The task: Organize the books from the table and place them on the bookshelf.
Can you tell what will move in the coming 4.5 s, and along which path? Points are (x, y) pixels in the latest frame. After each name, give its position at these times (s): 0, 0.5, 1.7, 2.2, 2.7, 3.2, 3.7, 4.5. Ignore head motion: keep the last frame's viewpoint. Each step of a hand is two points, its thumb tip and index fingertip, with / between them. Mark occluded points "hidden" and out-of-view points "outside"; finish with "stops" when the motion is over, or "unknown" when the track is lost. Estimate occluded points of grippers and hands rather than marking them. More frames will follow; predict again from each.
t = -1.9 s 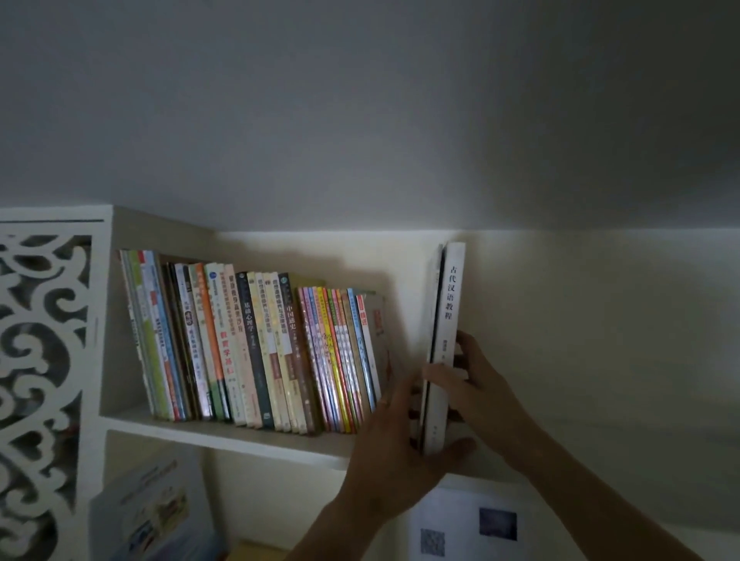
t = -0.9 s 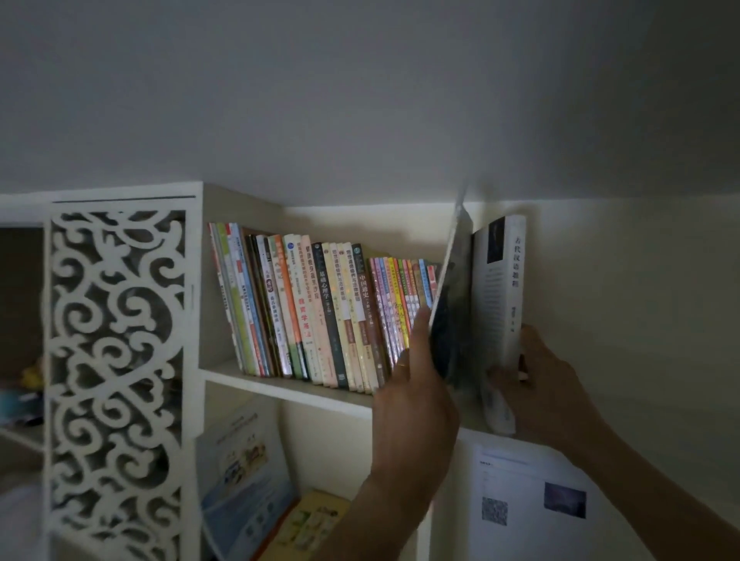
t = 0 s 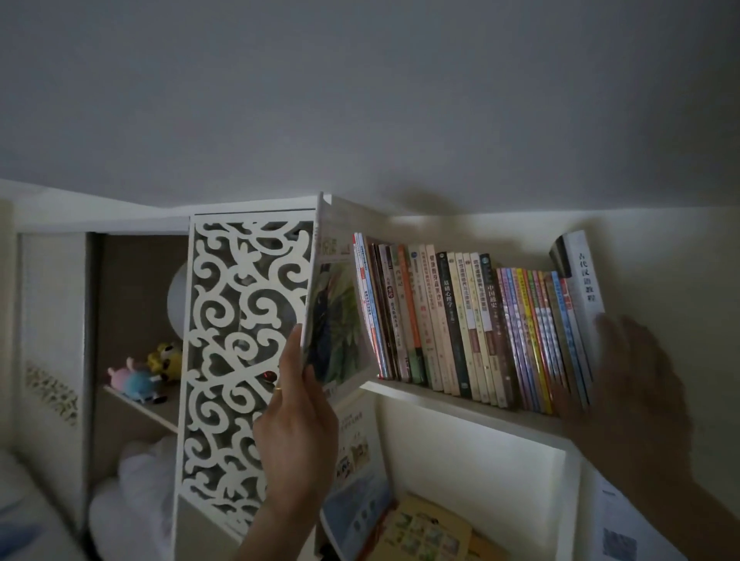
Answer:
thin magazine with green illustrated cover: (338, 307) (332, 312) (319, 311) (336, 291) (339, 293) (345, 296) (344, 291) (345, 302)
brown textbook with white spine: (587, 312) (584, 325) (584, 325) (584, 325) (584, 325) (584, 325) (584, 325) (598, 324)
row of upright books: (468, 326) (464, 316) (450, 321) (451, 316) (452, 316) (452, 315) (448, 317) (429, 309)
left hand: (314, 377)/(303, 339) (307, 369)/(300, 331) (315, 358)/(307, 326) (349, 332)/(347, 295) (342, 339)/(342, 297) (343, 305)/(366, 300) (343, 302)/(362, 299) (625, 334)/(591, 313)
right hand: (563, 380)/(605, 328) (366, 298)/(377, 259) (343, 293)/(355, 254) (348, 301)/(349, 273) (351, 297)/(348, 268) (350, 297)/(352, 269) (349, 299)/(352, 266) (584, 362)/(638, 306)

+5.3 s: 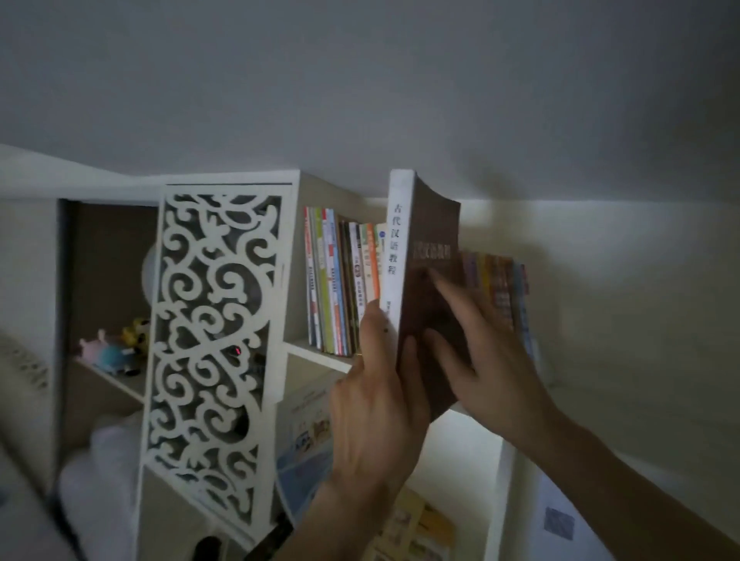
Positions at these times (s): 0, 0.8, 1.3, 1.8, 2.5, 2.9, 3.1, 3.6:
brown textbook with white spine: (419, 289) (258, 283) (257, 283) (248, 275) (278, 278) (284, 268) (288, 268) (317, 248)
row of upright books: (370, 278) (370, 278) (370, 278) (370, 278) (389, 288) (400, 288) (406, 288) (451, 303)
left hand: (412, 336)/(387, 300) (238, 306)/(220, 288) (235, 306)/(217, 287) (239, 305)/(213, 280) (268, 308)/(242, 285) (278, 292)/(251, 273) (279, 296)/(254, 277) (313, 294)/(290, 279)
right hand: (429, 329)/(435, 270) (332, 313)/(335, 261) (332, 317)/(335, 262) (347, 238)/(347, 205) (357, 237)/(339, 218) (365, 235)/(346, 219) (368, 245)/(355, 223) (397, 252)/(381, 239)

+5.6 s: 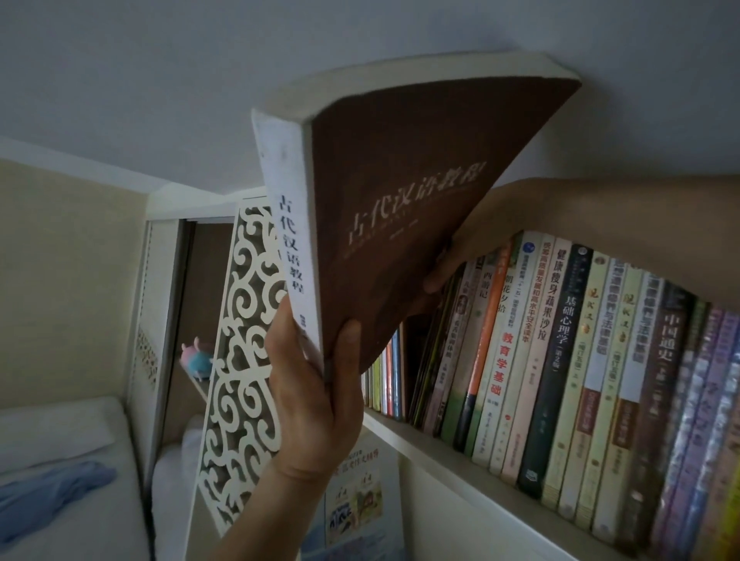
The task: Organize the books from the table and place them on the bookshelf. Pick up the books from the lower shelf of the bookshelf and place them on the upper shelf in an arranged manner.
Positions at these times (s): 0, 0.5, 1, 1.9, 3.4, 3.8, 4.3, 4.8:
brown textbook with white spine: hidden hidden (400, 303) (400, 277) (392, 392) stops
row of upright books: hidden hidden (560, 373) (532, 377) (521, 446) stops

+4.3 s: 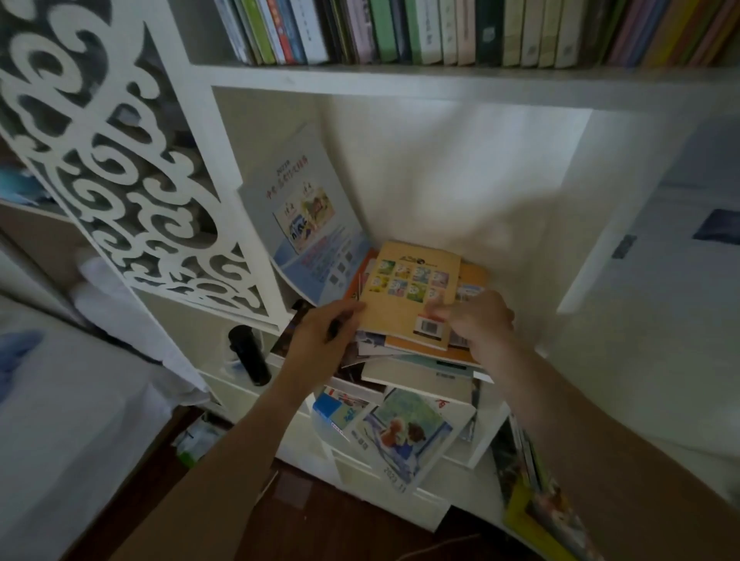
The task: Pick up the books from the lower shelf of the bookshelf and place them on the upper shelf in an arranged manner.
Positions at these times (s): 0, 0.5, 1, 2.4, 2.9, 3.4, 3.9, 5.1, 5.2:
yellow-orange idiom books: (412, 295) (425, 297) (357, 245) (410, 250) outside outside outside outside outside
left hand: (354, 318)/(361, 310) (384, 325)/(380, 307) (378, 246)/(387, 249) (387, 290)/(375, 237) outside outside outside outside outside
right hand: (414, 299)/(446, 305) (436, 306)/(459, 293) (370, 280)/(362, 274) (436, 281)/(449, 233) outside outside outside outside outside

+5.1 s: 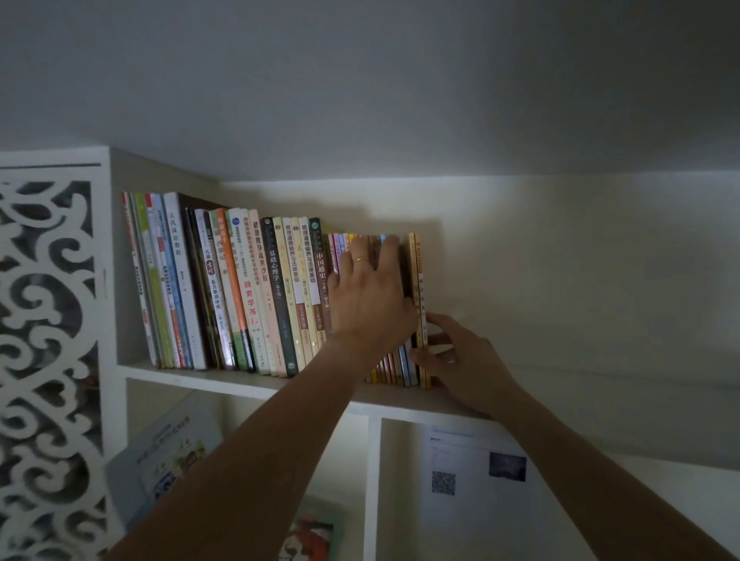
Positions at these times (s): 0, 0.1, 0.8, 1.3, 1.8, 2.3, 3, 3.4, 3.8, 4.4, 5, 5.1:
yellow-orange idiom books: (419, 309) (417, 309) (399, 287) (401, 318) stops
small white book with red title: (405, 307) (404, 307) (363, 298) (444, 289) (412, 317) (399, 317) hidden hidden hidden hidden hidden hidden
Reader magazine with light blue back cover: (165, 457) (165, 457) (165, 457) (165, 457) (165, 457) (165, 457) (165, 457) (133, 553) outside (147, 551) outside outside
red carp picture books: (308, 540) (308, 540) (308, 540) (308, 540) (308, 540) (308, 540) outside (258, 548) (272, 541) (274, 551) stops
left hand: (410, 292)/(394, 239) (404, 284)/(390, 242) (342, 221)/(301, 165) (440, 255)/(426, 214) (429, 322)/(409, 267) (334, 451)/(329, 399) outside outside (226, 526)/(235, 525) outside outside outside
right hand: (411, 345)/(420, 306) (411, 345)/(418, 307) (420, 353)/(405, 330) (433, 362)/(443, 316) (414, 360)/(411, 327) (362, 448)/(358, 417) outside outside (325, 550)/(334, 533) outside/(343, 548) outside/(321, 556) outside/(327, 544)

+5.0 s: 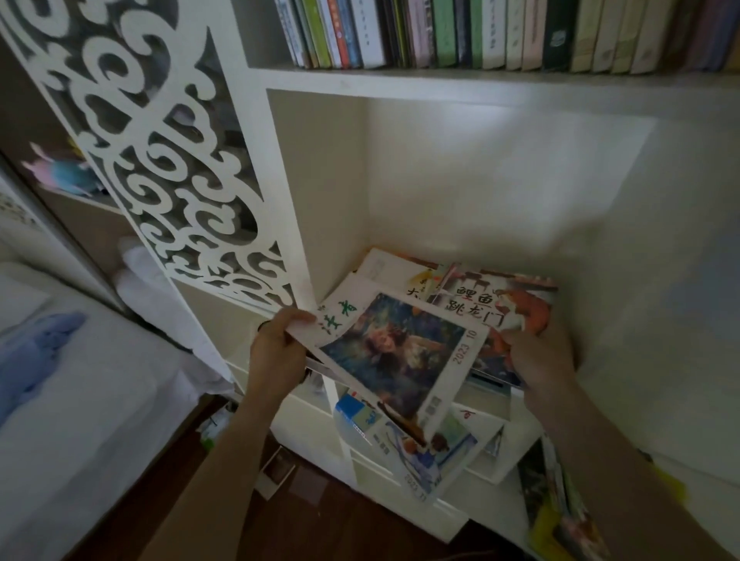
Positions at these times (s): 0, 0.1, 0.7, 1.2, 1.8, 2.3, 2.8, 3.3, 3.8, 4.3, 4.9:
Reader magazine with light blue back cover: (391, 350) (387, 345) (377, 319) (350, 310) (350, 310) (350, 310) (350, 310) (350, 310) (350, 310) (350, 310) hidden
red carp picture books: (495, 312) (500, 313) (522, 238) (513, 274) (468, 298) (672, 502) outside outside outside outside outside
left hand: (298, 339)/(318, 322) (295, 329)/(305, 298) (365, 281)/(370, 259) (475, 372)/(454, 327) (435, 313)/(418, 273) (559, 475)/(556, 411) outside outside outside outside (585, 490)/(551, 469)
right hand: (501, 341)/(502, 316) (504, 334)/(510, 307) (526, 270)/(566, 231) (533, 280)/(557, 267) (490, 306)/(503, 283) (725, 527)/outside outside outside outside outside (636, 547)/outside

